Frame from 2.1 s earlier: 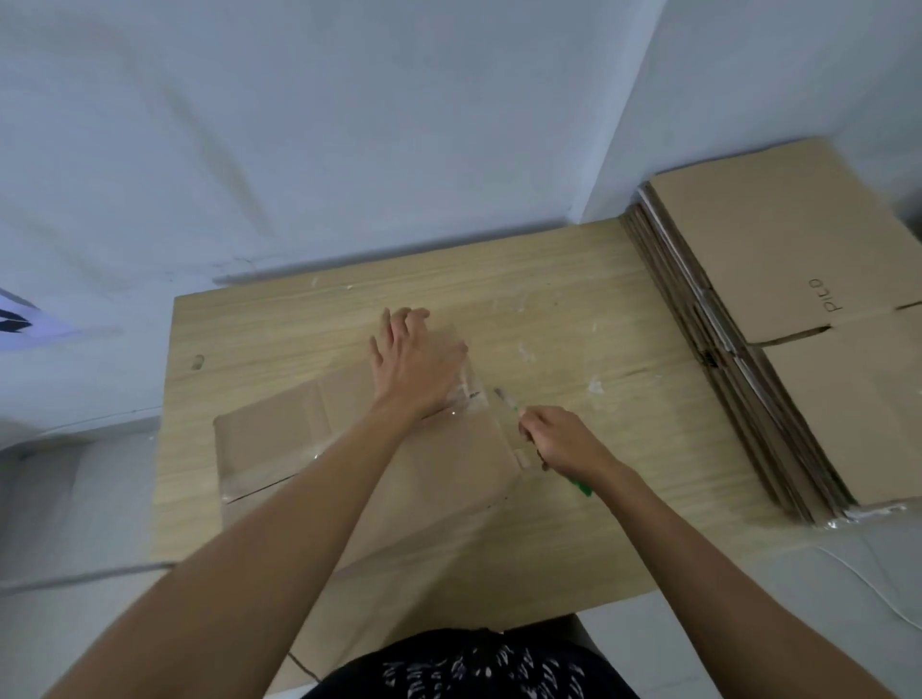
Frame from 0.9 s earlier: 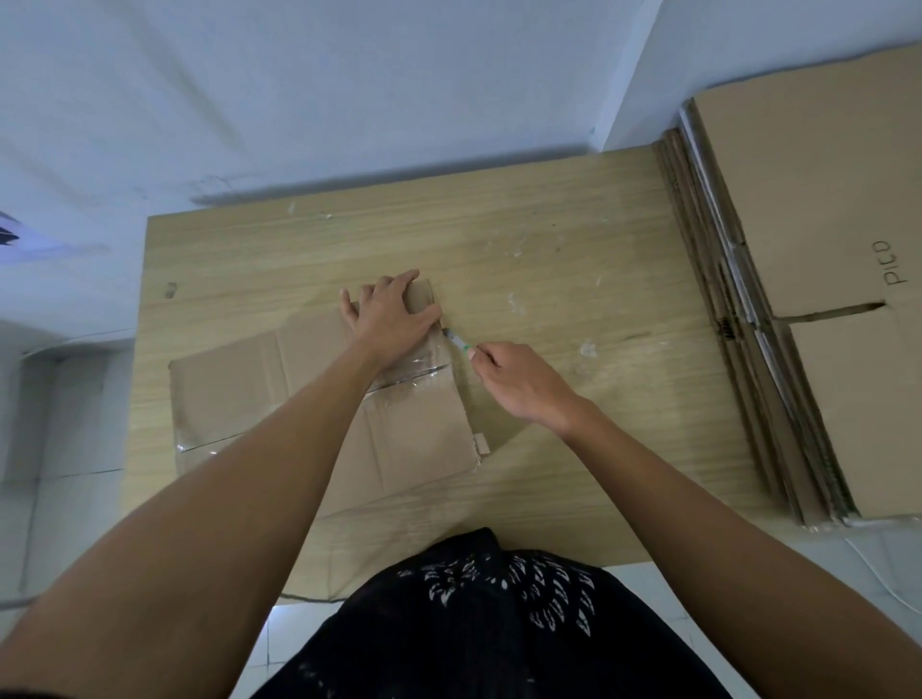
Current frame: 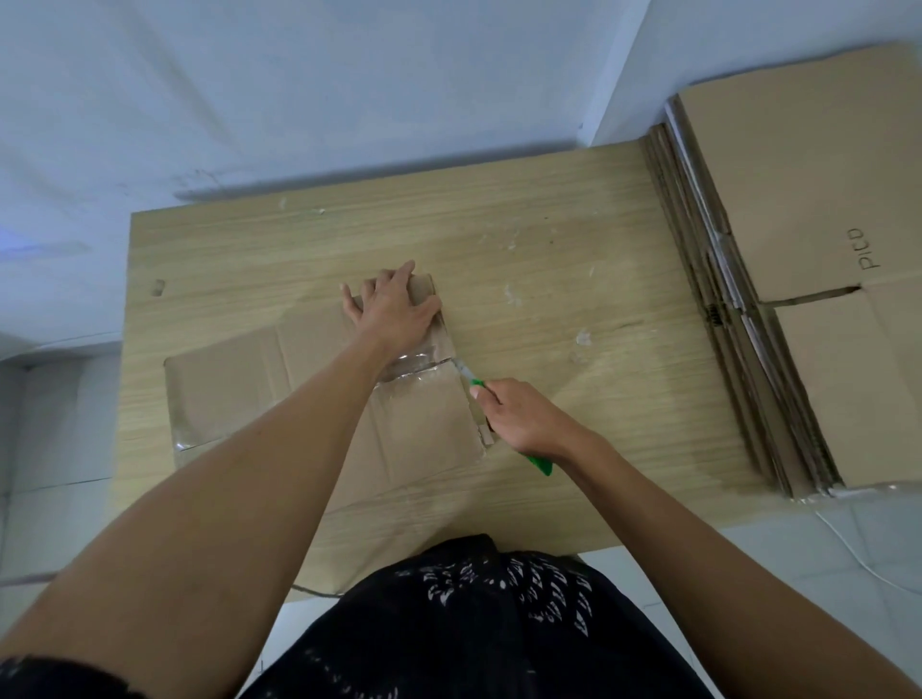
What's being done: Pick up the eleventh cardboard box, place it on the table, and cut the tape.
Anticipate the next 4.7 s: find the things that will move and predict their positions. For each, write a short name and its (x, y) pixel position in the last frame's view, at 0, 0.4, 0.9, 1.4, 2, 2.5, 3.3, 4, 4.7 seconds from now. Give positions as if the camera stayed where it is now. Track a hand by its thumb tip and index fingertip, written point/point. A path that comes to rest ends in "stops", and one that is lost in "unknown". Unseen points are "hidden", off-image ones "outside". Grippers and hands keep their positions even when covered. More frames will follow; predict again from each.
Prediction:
brown cardboard box: (326, 401) (324, 400) (319, 419) (310, 416) (309, 325) (297, 312) (250, 312) (276, 308) (272, 307)
green utility knife: (504, 418) (509, 444) (505, 431) (482, 341) (480, 377) stops
left hand: (432, 297)/(409, 262) (435, 296)/(413, 263) (453, 384)/(422, 347) (460, 405)/(393, 349) (392, 459)/(385, 362) (377, 407)/(346, 362) (239, 419)/(208, 337) (175, 432)/(166, 354) (288, 402)/(280, 407)
right hand: (475, 385)/(495, 413) (479, 408)/(500, 438) (477, 389)/(493, 424) (479, 361)/(460, 288) (444, 368)/(421, 335) (426, 358)/(413, 348) (382, 349)/(384, 363) (460, 329)/(467, 333) (322, 394)/(376, 344)

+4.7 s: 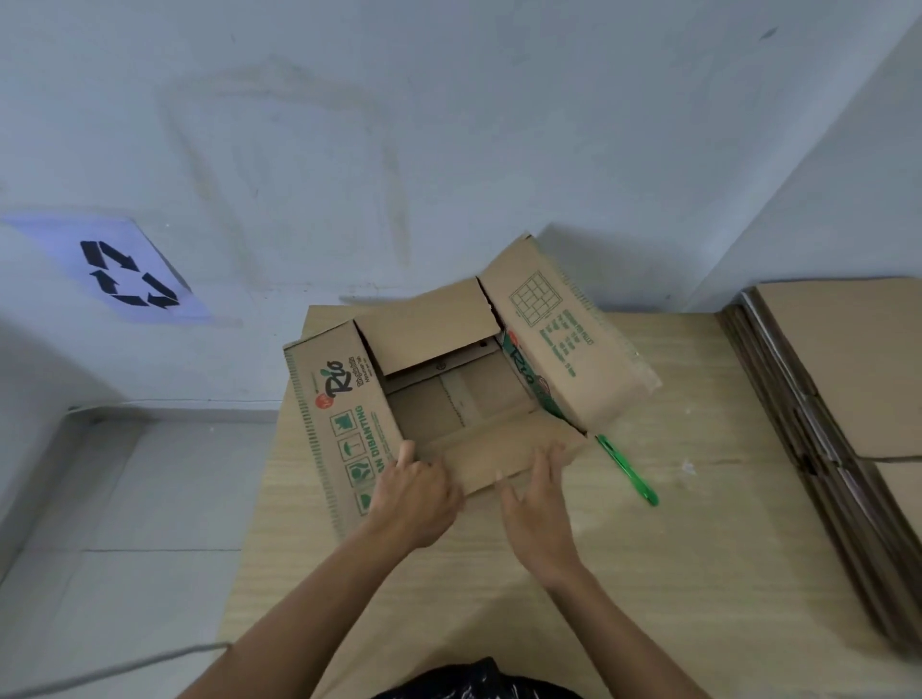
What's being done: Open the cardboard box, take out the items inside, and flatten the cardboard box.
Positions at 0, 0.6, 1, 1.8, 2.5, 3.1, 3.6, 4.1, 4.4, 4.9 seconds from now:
brown cardboard box: (458, 392) (455, 445) (452, 452) (456, 441) (462, 426) (444, 342) (406, 375) (430, 417) (430, 430) (438, 424)
left hand: (456, 476)/(435, 481) (409, 498)/(357, 411) (377, 512)/(366, 413) (425, 478)/(349, 420) (275, 457)/(286, 470) (259, 339)/(292, 341) unknown
right hand: (496, 472)/(537, 437) (500, 479)/(554, 413) (485, 491)/(540, 409) (549, 460)/(589, 422) (504, 533)/(529, 481) (470, 406)/(432, 381) (537, 288)/(539, 276) (512, 343)/(535, 324) (474, 362)/(504, 352) (504, 354)/(517, 297)

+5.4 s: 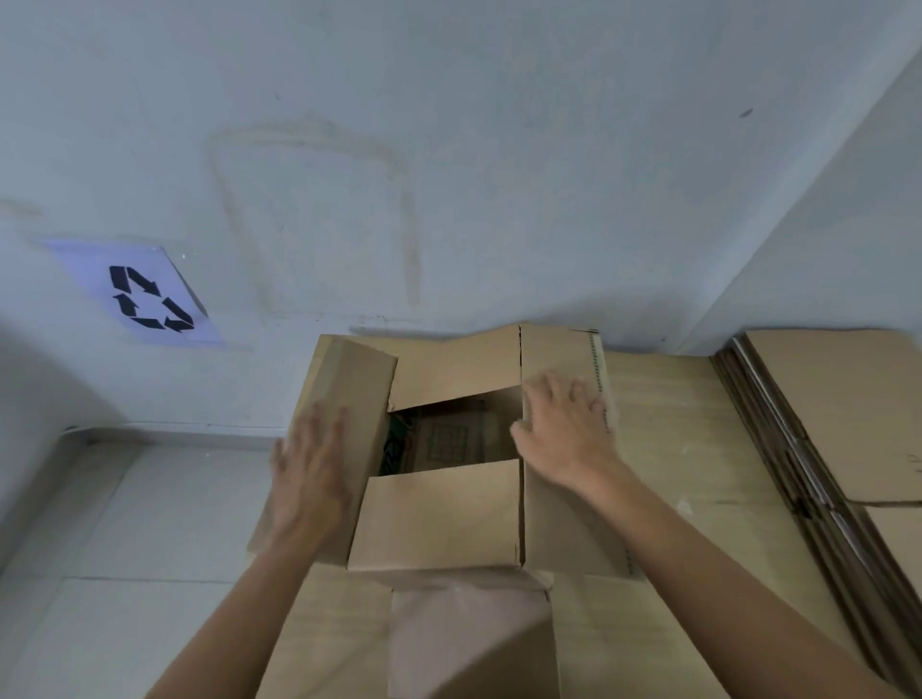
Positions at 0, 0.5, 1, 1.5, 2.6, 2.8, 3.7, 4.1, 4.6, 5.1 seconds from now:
brown cardboard box: (449, 458) (458, 455) (427, 386) (432, 387) (351, 289) (389, 299) (453, 488) (451, 487) (447, 463) (449, 487)
left hand: (329, 480)/(338, 404) (420, 505)/(414, 467) (250, 426)/(234, 415) (312, 364)/(330, 372) (395, 315)/(396, 314) (364, 280)/(366, 274) (374, 454)/(323, 412) (438, 449)/(424, 410) (437, 451)/(422, 412) (371, 430)/(340, 433)
right hand: (518, 416)/(524, 379) (520, 389)/(490, 350) (574, 286)/(557, 290) (582, 361)/(580, 351) (412, 402)/(412, 320) (461, 312)/(444, 275) (529, 445)/(558, 404) (470, 450)/(476, 414) (466, 457)/(475, 424) (516, 434)/(545, 410)

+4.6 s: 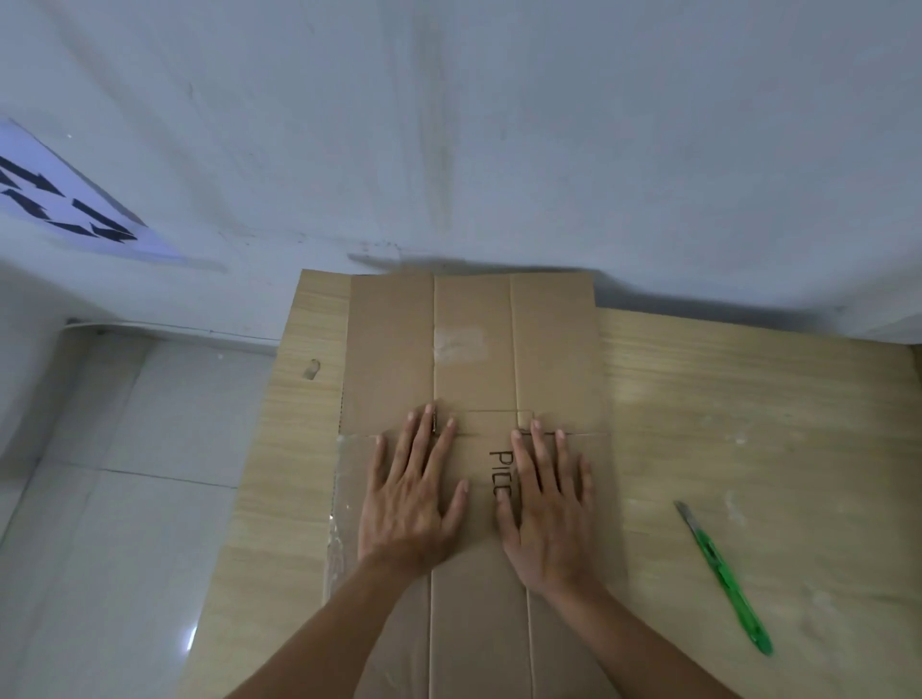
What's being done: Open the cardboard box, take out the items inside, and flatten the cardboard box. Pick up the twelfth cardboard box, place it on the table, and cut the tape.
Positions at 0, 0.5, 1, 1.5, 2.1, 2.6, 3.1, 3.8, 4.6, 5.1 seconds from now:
brown cardboard box: (475, 497) (476, 538) (575, 575) outside outside outside outside outside stops
left hand: (463, 480)/(444, 418) (366, 453)/(326, 440) (545, 463)/(534, 470) unknown
right hand: (504, 492)/(522, 437) (585, 479)/(635, 438) (803, 590)/(903, 528) unknown

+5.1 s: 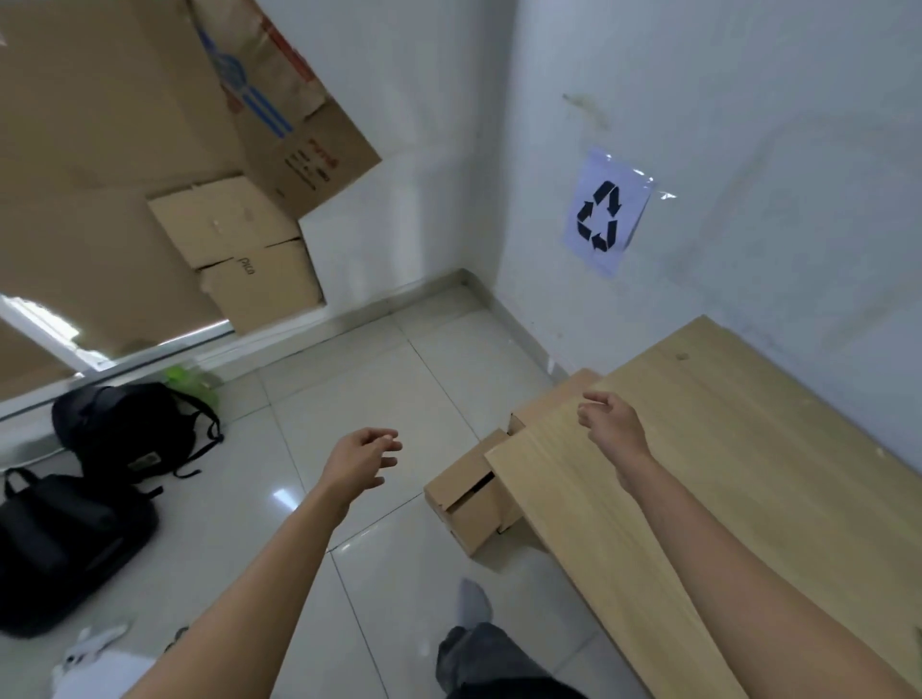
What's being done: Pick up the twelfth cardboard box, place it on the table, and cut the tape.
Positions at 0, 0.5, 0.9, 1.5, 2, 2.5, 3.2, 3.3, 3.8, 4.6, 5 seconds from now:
brown cardboard box: (555, 399) (555, 399) (555, 399) (567, 411) (561, 398) (531, 308) (653, 355) (684, 366) (798, 421) (847, 509) (864, 556)
left hand: (383, 437)/(396, 436) (413, 315)/(422, 320) (464, 318)/(469, 323) (539, 407)/(530, 404) (536, 388)/(532, 398) (495, 294)/(497, 312) (608, 339)/(595, 341) (654, 344)/(620, 348) (735, 422)/(761, 422) (793, 518)/(789, 457) (820, 551)/(798, 510)
right hand: (581, 411)/(579, 398) (551, 337)/(563, 342) (551, 373)/(564, 382) (561, 448)/(561, 458) (556, 420)/(569, 443) (531, 327)/(537, 358) (577, 405)/(625, 357) (584, 410)/(653, 376) (790, 481)/(785, 486) outside outside

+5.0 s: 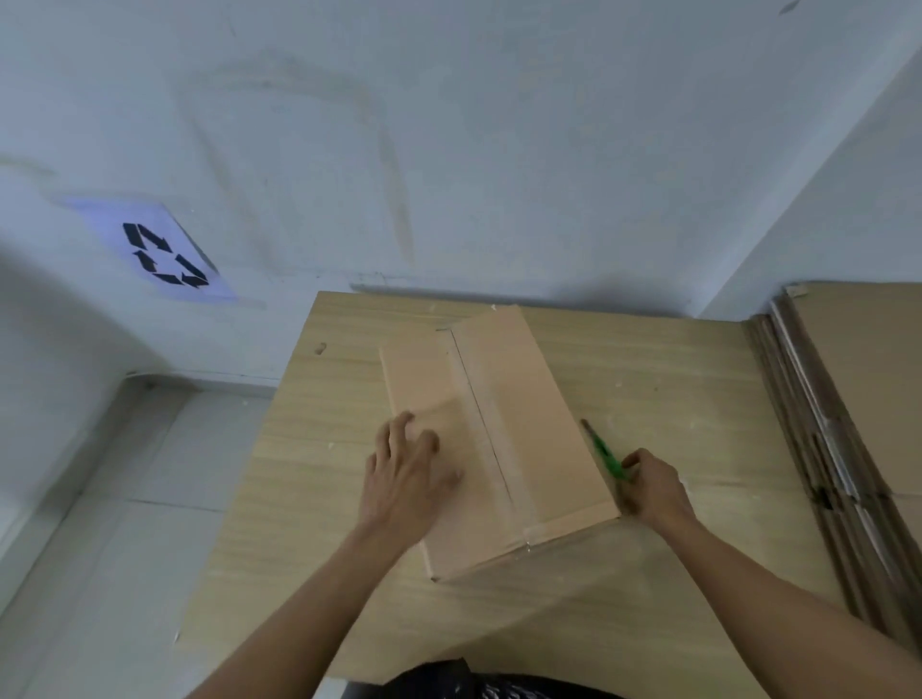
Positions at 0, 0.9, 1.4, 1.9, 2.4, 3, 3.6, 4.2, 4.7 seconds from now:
green utility knife: (612, 463) (536, 403) (514, 385) (494, 388) (495, 390) (514, 403) (559, 441) (610, 486) (703, 557)
brown cardboard box: (490, 440) (533, 487) (547, 472) (551, 461) (547, 463) stops
left hand: (461, 469)/(437, 442) (460, 406)/(434, 368) (441, 380)/(434, 379) (447, 375)/(436, 382) (444, 373)/(438, 382) (444, 373)/(438, 382) (444, 373)/(437, 381) (515, 431)/(517, 391) (515, 431)/(518, 392)
right hand: (628, 482)/(626, 469) (532, 404)/(536, 407) (505, 381)/(516, 385) (481, 380)/(492, 384) (481, 382)/(489, 387) (503, 396)/(510, 408) (545, 429)/(559, 443) (593, 475)/(606, 487) (688, 543)/(695, 555)

